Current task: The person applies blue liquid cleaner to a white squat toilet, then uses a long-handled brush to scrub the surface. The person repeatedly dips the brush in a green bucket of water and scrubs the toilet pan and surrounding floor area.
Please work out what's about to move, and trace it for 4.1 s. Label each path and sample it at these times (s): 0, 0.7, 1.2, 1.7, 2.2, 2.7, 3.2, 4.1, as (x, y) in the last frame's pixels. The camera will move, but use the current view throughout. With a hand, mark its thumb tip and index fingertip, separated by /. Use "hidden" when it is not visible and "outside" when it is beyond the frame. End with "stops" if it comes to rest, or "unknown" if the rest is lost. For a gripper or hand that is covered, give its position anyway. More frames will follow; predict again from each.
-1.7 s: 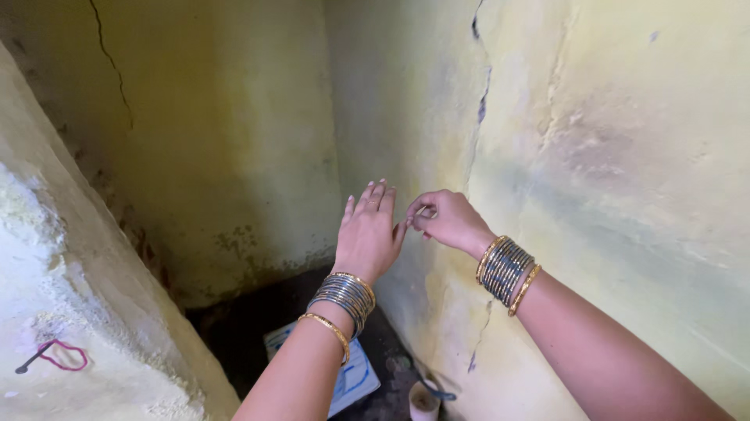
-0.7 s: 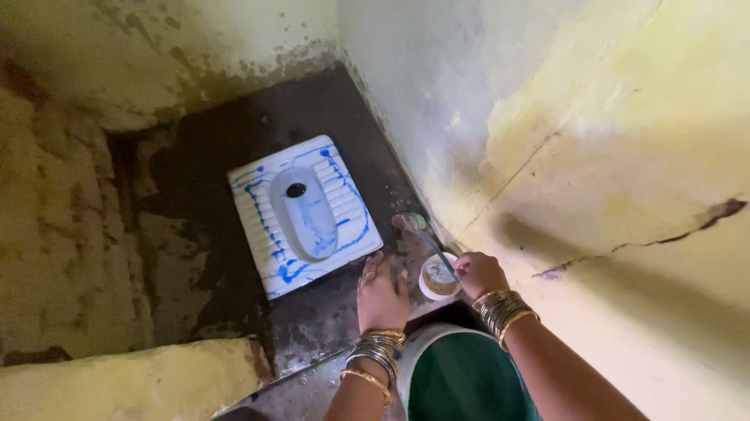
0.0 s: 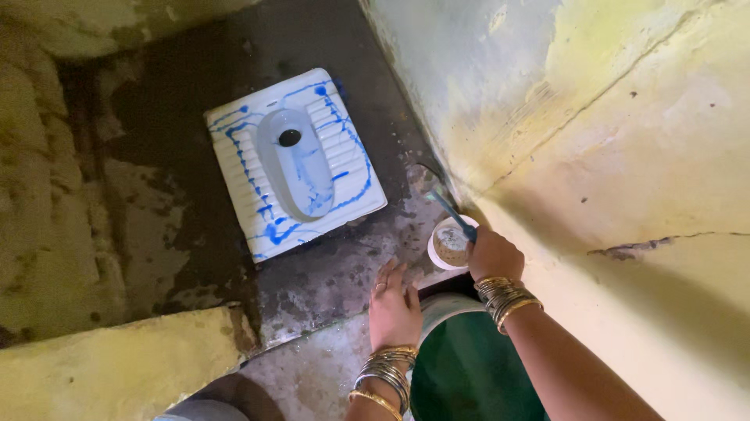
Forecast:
long-handled toilet brush: (451, 210) (462, 244) (540, 420) outside outside outside outside outside
white plastic mug: (452, 243) (452, 243) (452, 243) (452, 243) (452, 243) (452, 243) (384, 185) (470, 321)
left hand: (410, 287)/(402, 262) (434, 309)/(427, 283) (472, 374)/(465, 343) outside (508, 317)/(506, 292) (419, 230)/(428, 205) (432, 231)/(424, 223) (545, 416)/(554, 400)
right hand: (469, 243)/(478, 241) (493, 302)/(504, 300) outside unknown

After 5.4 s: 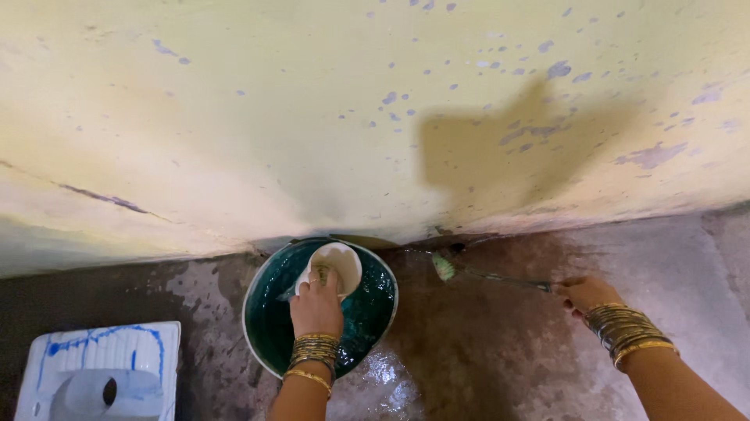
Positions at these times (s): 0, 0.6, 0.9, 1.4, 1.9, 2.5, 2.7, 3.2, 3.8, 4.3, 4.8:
long-handled toilet brush: (495, 277) (447, 284) (260, 281) (92, 348) (145, 350) (114, 347) (115, 341) (120, 327) (100, 336) (51, 328) (52, 341)
white plastic mug: (332, 271) (287, 310) (287, 310) (287, 310) hidden hidden hidden hidden hidden hidden hidden
left hand: (337, 298)/(331, 275) (238, 351)/(231, 329) (168, 400)/(155, 380) outside outside outside outside (43, 420)/outside (49, 414)/outside (48, 416)/outside (65, 417)/outside
right hand: (553, 287)/(556, 294) (459, 277)/(463, 276) (319, 310)/(323, 294) (127, 337)/(149, 314) (161, 343)/(179, 327) (144, 341)/(142, 331) (147, 338)/(143, 328) (162, 322)/(152, 311) (148, 332)/(140, 323) (103, 322)/(96, 311) (98, 336)/(99, 322)

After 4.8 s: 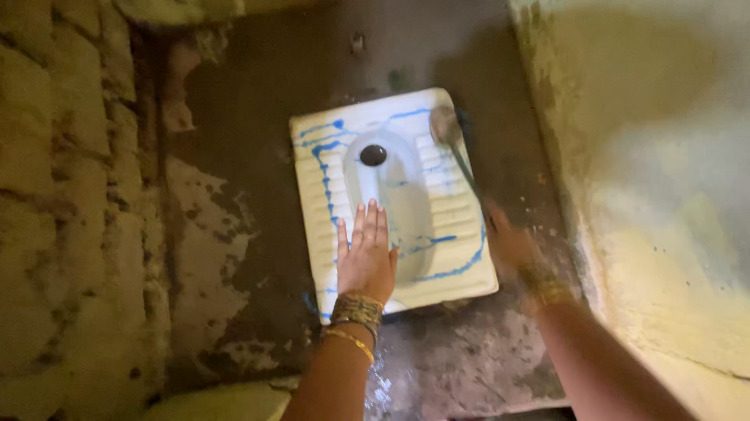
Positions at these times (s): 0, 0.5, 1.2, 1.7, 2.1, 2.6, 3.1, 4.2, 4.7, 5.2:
long-handled toilet brush: (462, 165) (489, 213) (471, 168) (467, 167) (469, 152) (408, 152) (417, 170) (397, 156) (453, 140) (411, 138)
left hand: (396, 247)/(377, 207) (397, 246)/(377, 206) (398, 242)/(377, 204) (396, 239)/(375, 199) (386, 228)/(362, 191) (381, 227)/(355, 191) (373, 226)/(345, 191) (350, 228)/(320, 199) (336, 228)/(314, 197) (322, 240)/(311, 199)
right hand: (485, 230)/(492, 210) (531, 280)/(529, 258) (503, 225)/(502, 204) (488, 214)/(490, 192) (486, 198)/(488, 179) (451, 192)/(449, 179) (457, 200)/(462, 187) (412, 190)/(411, 184) (460, 173)/(458, 167) (434, 175)/(432, 166)

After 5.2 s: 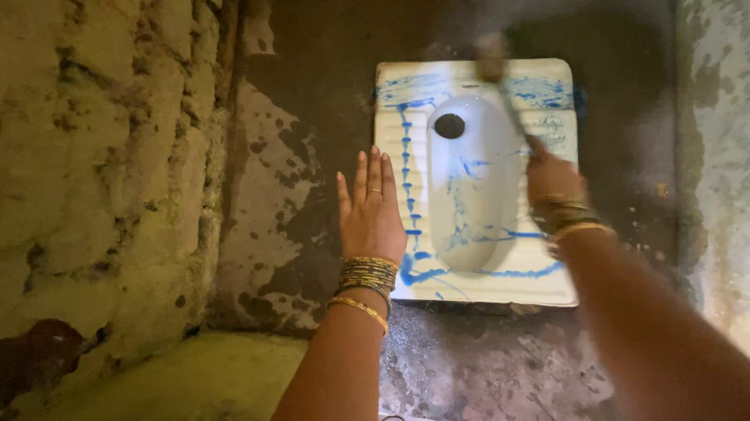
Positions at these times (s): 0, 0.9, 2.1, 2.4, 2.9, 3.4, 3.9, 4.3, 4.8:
long-handled toilet brush: (511, 108) (431, 190) (447, 200) (405, 155) (440, 119) (447, 112) (446, 118) (430, 130) (437, 161)
left hand: (385, 205)/(384, 153) (401, 223)/(385, 167) (375, 209)/(347, 169) (369, 207)/(335, 170) (354, 196)/(317, 168) (352, 189)/(316, 163) (370, 189)/(336, 154) (382, 190)/(344, 151) (394, 192)/(363, 149)
right hand: (530, 157)/(526, 147) (458, 248)/(458, 219) (500, 262)/(494, 228) (438, 211)/(437, 185) (466, 173)/(462, 147) (472, 175)/(473, 152) (468, 171)/(468, 148) (453, 181)/(454, 156) (453, 217)/(451, 191)

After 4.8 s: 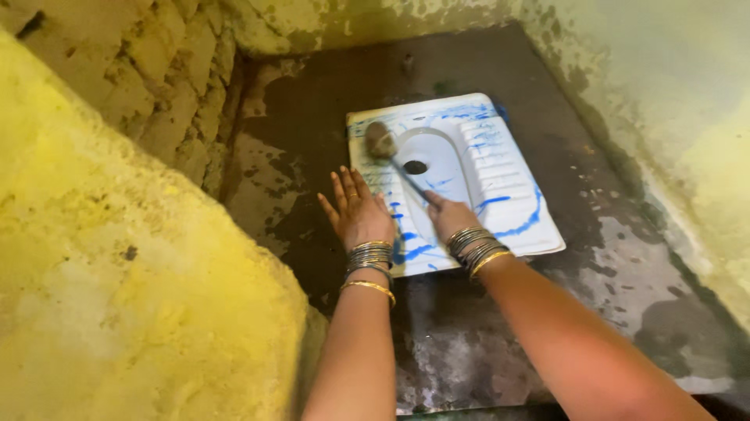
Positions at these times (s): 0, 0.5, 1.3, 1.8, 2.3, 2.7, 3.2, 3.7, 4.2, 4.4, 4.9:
long-handled toilet brush: (403, 173) (405, 237) (423, 237) (405, 280) (419, 275) (407, 293) (437, 274) (406, 266) (438, 248) (418, 275) (410, 237)
left hand: (377, 193)/(349, 168) (363, 196)/(340, 163) (361, 202)/(339, 168) (357, 226)/(336, 194) (363, 220)/(345, 186) (366, 219)/(348, 184) (370, 219)/(353, 186) (366, 219)/(349, 188) (362, 217)/(345, 186) (363, 220)/(344, 189) (360, 217)/(338, 190)
right hand: (425, 209)/(420, 195) (452, 257)/(443, 237) (454, 286)/(446, 263) (469, 321)/(458, 296) (482, 322)/(470, 298) (472, 340)/(460, 313) (490, 333)/(480, 307) (457, 316)/(449, 291) (489, 296)/(477, 271) (479, 325)/(466, 297) (459, 285)/(451, 259)

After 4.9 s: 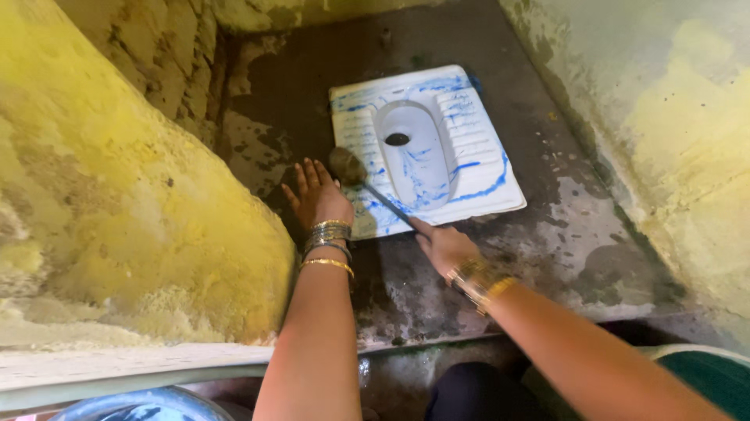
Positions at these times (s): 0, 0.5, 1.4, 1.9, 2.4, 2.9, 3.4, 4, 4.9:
long-handled toilet brush: (380, 198) (367, 181) (395, 190) (386, 172) (418, 226) (479, 241) (448, 261) (432, 237) (389, 233)
left hand: (336, 182)/(316, 159) (335, 186)/(313, 163) (334, 188)/(314, 162) (341, 195)/(318, 165) (341, 192)/(321, 161) (353, 190)/(343, 164) (359, 191)/(351, 165) stops
right hand: (421, 237)/(416, 216) (400, 215)/(396, 196) (425, 226)/(423, 210) (409, 207)/(411, 192) (461, 272)/(452, 248) (524, 294)/(514, 266) (505, 310)/(493, 286) (470, 267)/(460, 246) (433, 251)/(414, 229)

